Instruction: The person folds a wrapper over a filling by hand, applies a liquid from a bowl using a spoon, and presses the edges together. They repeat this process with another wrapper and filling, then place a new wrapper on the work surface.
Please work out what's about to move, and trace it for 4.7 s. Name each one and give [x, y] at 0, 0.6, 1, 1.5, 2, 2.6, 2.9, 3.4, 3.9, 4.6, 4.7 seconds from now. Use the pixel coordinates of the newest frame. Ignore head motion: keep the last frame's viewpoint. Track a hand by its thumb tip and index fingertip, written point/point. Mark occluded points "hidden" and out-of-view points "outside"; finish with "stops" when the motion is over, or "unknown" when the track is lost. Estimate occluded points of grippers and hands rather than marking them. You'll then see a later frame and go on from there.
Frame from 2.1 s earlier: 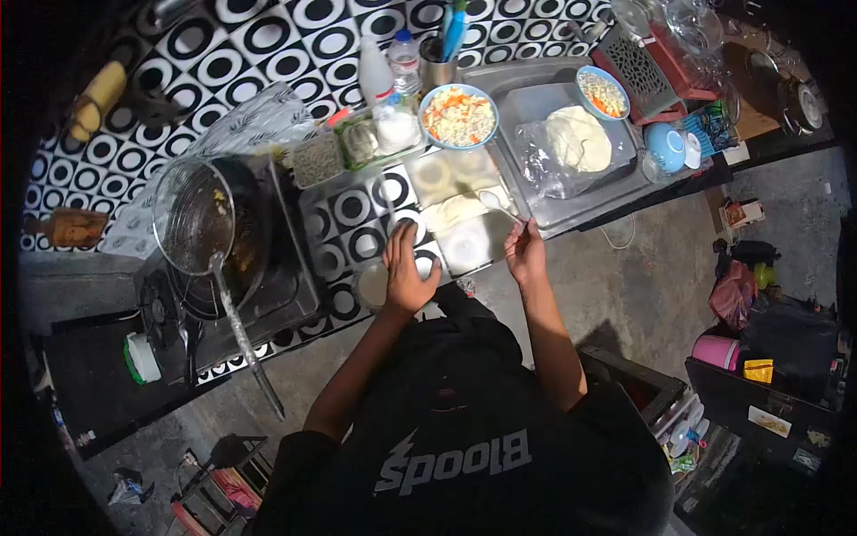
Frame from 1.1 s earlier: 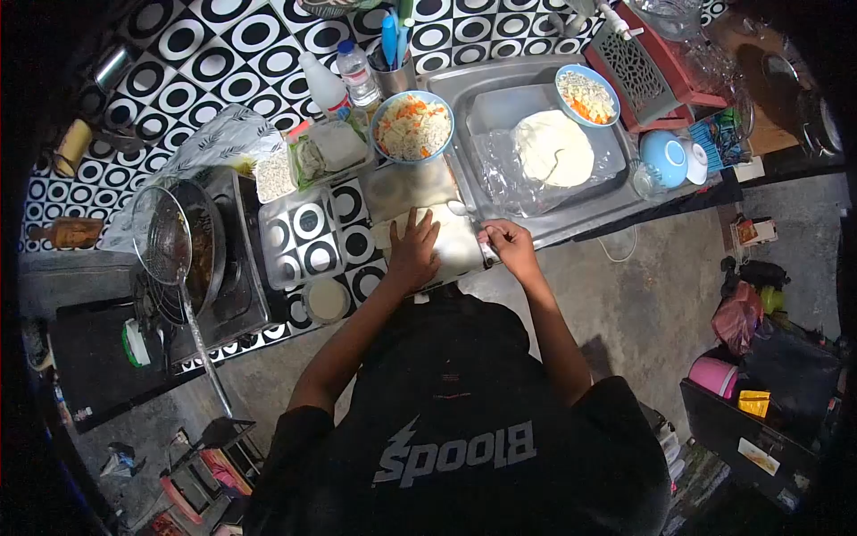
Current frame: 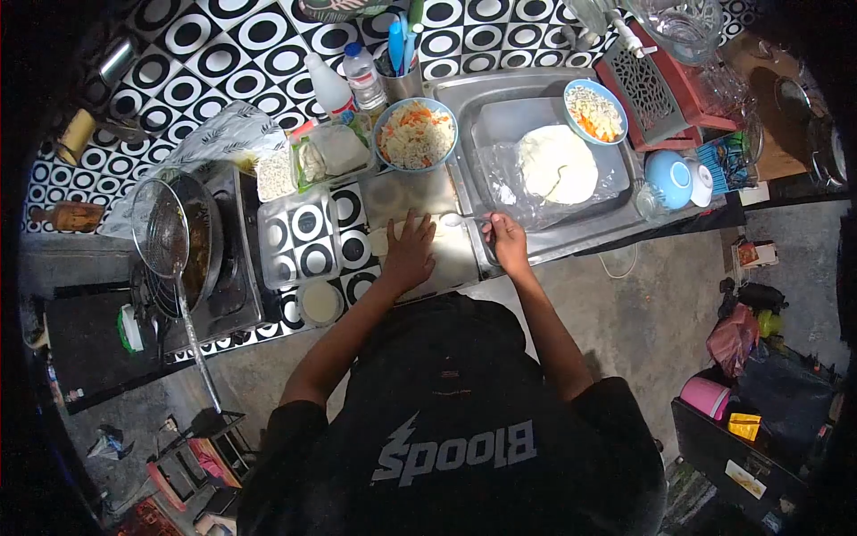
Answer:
metal spoon: [466, 217] [469, 217] [465, 230] [479, 229] [469, 223] [478, 221] [463, 227] [464, 235] [473, 242] [464, 232] [467, 243]
right hand: [493, 214]/[482, 218] [496, 215]/[488, 218] [490, 225]/[481, 231] [499, 221]/[495, 224] [497, 217]/[490, 221] [502, 216]/[496, 219] [483, 235]/[478, 232] [476, 256]/[475, 244] [485, 259]/[486, 258] [475, 247]/[476, 246] [479, 257]/[481, 256]

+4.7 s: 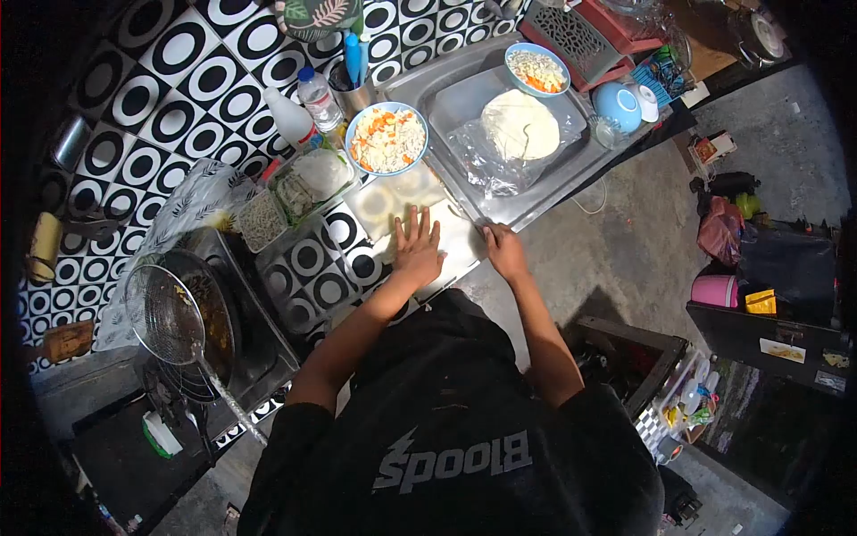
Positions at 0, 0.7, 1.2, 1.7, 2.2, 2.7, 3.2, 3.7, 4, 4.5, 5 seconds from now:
metal spoon: [470, 221] [473, 218] [473, 213] [476, 214] [474, 218] [476, 218] [477, 211] [425, 260] [389, 314] [369, 336] hidden
right hand: [486, 229]/[485, 229] [496, 229]/[491, 221] [498, 223]/[491, 217] [501, 221]/[492, 213] [500, 222]/[490, 215] [500, 219]/[491, 213] [503, 214]/[495, 210] [455, 254]/[442, 255] [400, 314]/[387, 316] [388, 342]/[380, 330] [451, 292]/[447, 270]

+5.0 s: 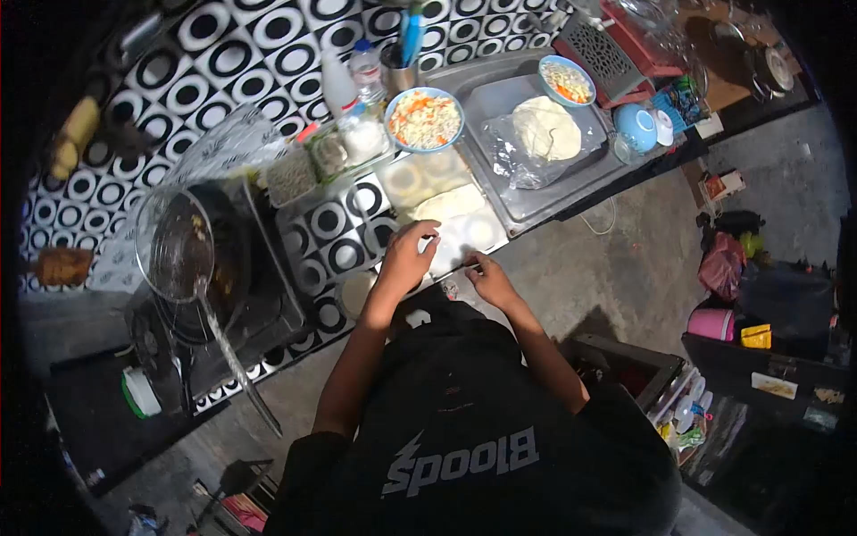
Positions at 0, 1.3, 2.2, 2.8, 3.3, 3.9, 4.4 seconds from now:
left hand: [437, 240]/[437, 227] [456, 191]/[460, 187] [458, 193]/[462, 190] [459, 192]/[464, 186] [460, 191]/[463, 183] [442, 196]/[449, 192] [436, 202]/[442, 197]
right hand: [467, 270]/[466, 249] [471, 228]/[479, 218] [473, 219]/[469, 215] [473, 209]/[473, 214] [469, 206]/[476, 205] [458, 213]/[463, 206] [454, 223]/[457, 208]

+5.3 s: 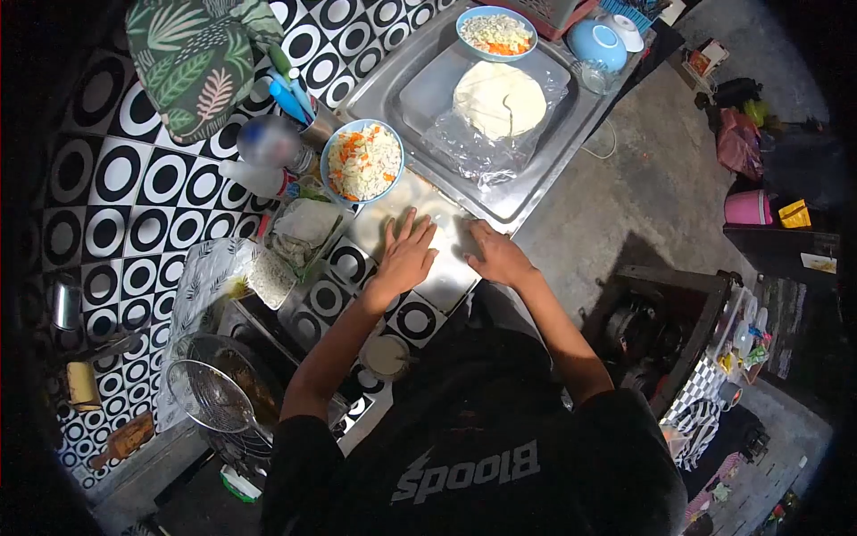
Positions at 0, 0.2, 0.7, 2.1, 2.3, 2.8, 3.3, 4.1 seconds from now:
left hand: [434, 250]/[433, 225] [435, 246]/[434, 223] [437, 253]/[419, 224] [405, 282]/[392, 286] [402, 282]/[394, 287] [398, 281]/[398, 287] [399, 279]/[396, 283] [416, 266]/[411, 268]
right hand: [468, 257]/[469, 224] [474, 254]/[471, 219] [482, 252]/[469, 214] [399, 255]/[386, 249] [395, 257]/[388, 258] [392, 255]/[383, 262] [388, 261]/[376, 273] [406, 248]/[401, 250]

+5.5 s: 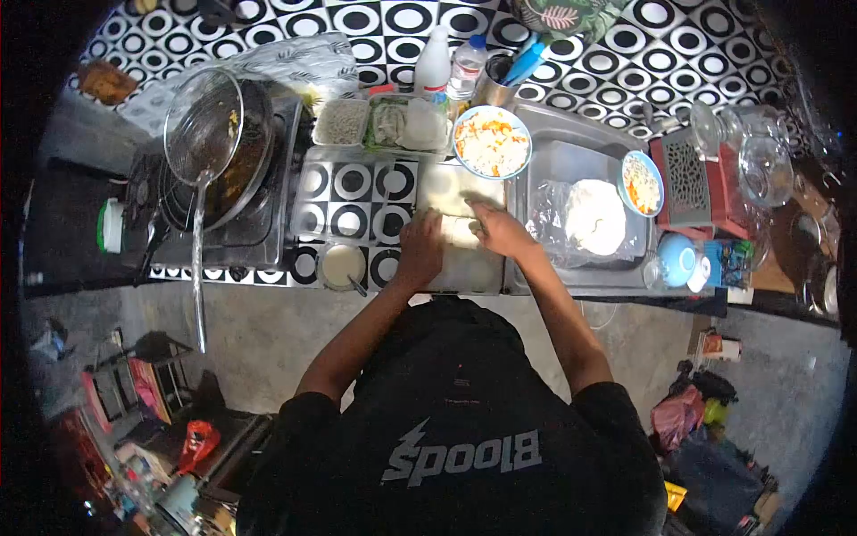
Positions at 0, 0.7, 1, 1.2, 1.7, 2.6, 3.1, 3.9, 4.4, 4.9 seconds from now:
filled pastry wrapper: [461, 230] [450, 229] [450, 231] [449, 231] [448, 235] [443, 229] [423, 213] [353, 190] [360, 184] [359, 185]
left hand: [443, 243]/[438, 216] [441, 240]/[444, 215] [445, 239]/[442, 218] [445, 240]/[439, 218] [446, 243]/[439, 228] [438, 236]/[432, 225] [415, 219]/[409, 210] [333, 196]/[327, 189] [334, 181]/[332, 175] [341, 165]/[339, 161]
right hand: [476, 232]/[469, 200] [465, 241]/[460, 217] [463, 246]/[457, 220] [465, 240]/[459, 219] [468, 245]/[461, 226] [455, 231]/[449, 215] [433, 211]/[431, 197] [353, 186]/[355, 178] [360, 186]/[375, 172] [351, 176]/[364, 174]

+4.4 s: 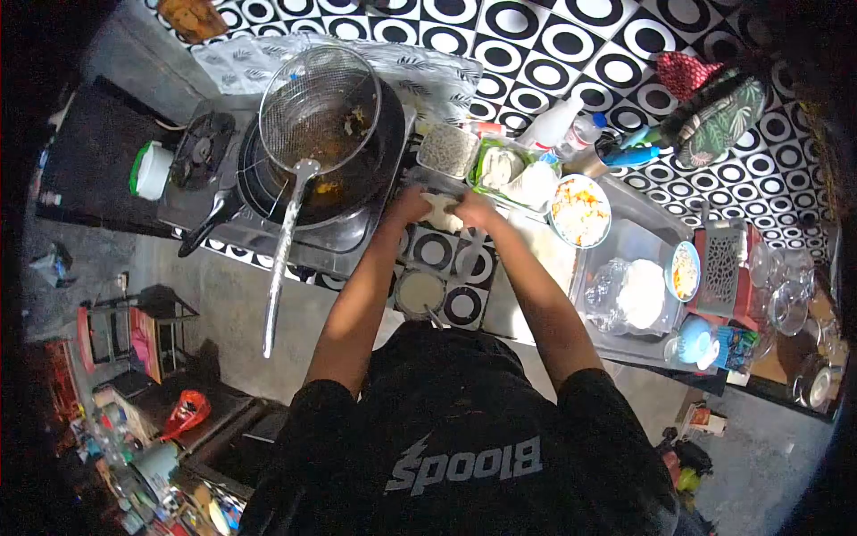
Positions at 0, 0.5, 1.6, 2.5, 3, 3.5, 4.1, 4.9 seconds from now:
left hand: [426, 206]/[423, 197] [435, 191]/[432, 186] [435, 225]/[443, 210] [460, 247]/[469, 221] [505, 291]/[516, 269] [497, 314]/[505, 291] [482, 319]/[485, 294] [529, 321]/[535, 292]
right hand: [446, 216]/[460, 205] [442, 204]/[450, 204] [452, 229]/[460, 204] [514, 294]/[528, 260] [513, 316]/[517, 288] [533, 314]/[540, 282] [487, 344]/[493, 308] [540, 338]/[546, 304]

